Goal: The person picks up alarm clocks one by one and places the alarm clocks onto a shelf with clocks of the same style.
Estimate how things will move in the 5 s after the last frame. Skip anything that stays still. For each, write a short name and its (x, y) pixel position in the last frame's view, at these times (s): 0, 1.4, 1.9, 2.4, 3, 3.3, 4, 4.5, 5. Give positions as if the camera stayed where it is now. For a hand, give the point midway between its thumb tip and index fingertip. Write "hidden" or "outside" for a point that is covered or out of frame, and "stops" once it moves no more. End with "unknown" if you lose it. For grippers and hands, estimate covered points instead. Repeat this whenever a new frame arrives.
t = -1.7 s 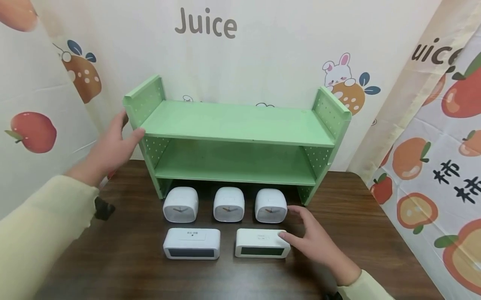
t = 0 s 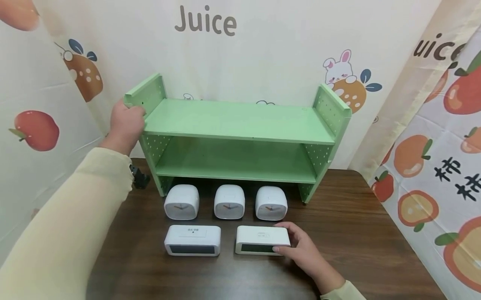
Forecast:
white digital clock with green screen: (263, 240) (263, 237) (258, 233) (258, 218) (254, 183) (249, 167) (220, 133) (207, 118) (191, 109)
right hand: (274, 239) (276, 235) (271, 230) (271, 213) (269, 178) (266, 161) (236, 125) (221, 109) (204, 100)

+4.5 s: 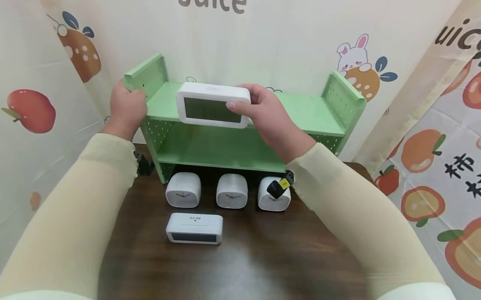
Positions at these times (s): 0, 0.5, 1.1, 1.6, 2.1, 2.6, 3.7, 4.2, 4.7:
white digital clock with green screen: (213, 106) (196, 95) (205, 86) (201, 90) (196, 89) stops
left hand: (137, 83) (139, 84) (138, 83) (139, 84) (140, 84) (138, 84) (150, 92) stops
right hand: (229, 97) (211, 85) (217, 77) (212, 81) (209, 84) (208, 83) (239, 114) (221, 159) (219, 181)

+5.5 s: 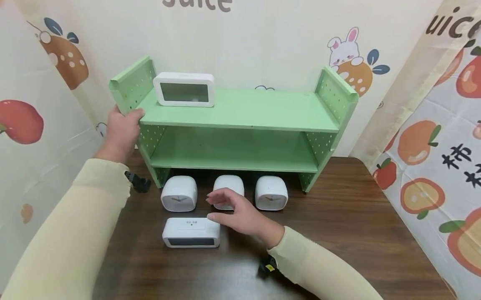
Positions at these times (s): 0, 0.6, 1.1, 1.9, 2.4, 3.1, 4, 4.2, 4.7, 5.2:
white digital clock with dark screen: (191, 232) (191, 232) (191, 232) (192, 233) (192, 232) (193, 235) (199, 226) (202, 224) (204, 220) (217, 208)
right hand: (208, 208) (205, 220) (205, 228) (203, 232) (203, 229) (204, 231) (213, 221) (215, 218) (217, 215) (231, 204)

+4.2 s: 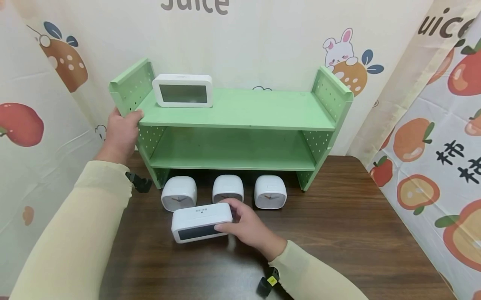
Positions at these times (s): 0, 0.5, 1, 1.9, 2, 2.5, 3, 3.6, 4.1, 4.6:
white digital clock with dark screen: (202, 223) (204, 219) (216, 206) (254, 172) (257, 171) (261, 159) (265, 147) (269, 123) (272, 98) (270, 88)
right hand: (215, 217) (216, 214) (230, 202) (269, 171) (272, 169) (277, 155) (282, 139) (284, 112) (285, 90) (282, 81)

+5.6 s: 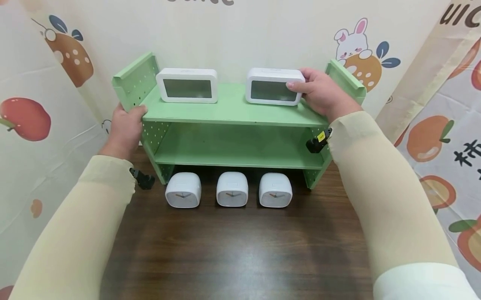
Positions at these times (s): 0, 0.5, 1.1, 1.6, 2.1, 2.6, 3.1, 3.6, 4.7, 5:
right hand: (285, 79) (285, 79) (286, 77) (308, 56) (305, 78) (300, 122) (280, 153) (278, 167) (279, 181) (276, 183)

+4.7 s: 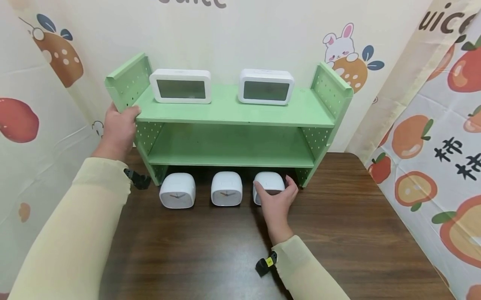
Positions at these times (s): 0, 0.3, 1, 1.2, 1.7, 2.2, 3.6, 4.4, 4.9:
white rounded analog alarm clock: (269, 188) (269, 188) (268, 188) (268, 188) (269, 188) (271, 185) (284, 153) (284, 142) (282, 139)
right hand: (272, 179) (269, 181) (267, 187) (267, 187) (268, 187) (270, 184) (284, 151) (283, 137) (281, 132)

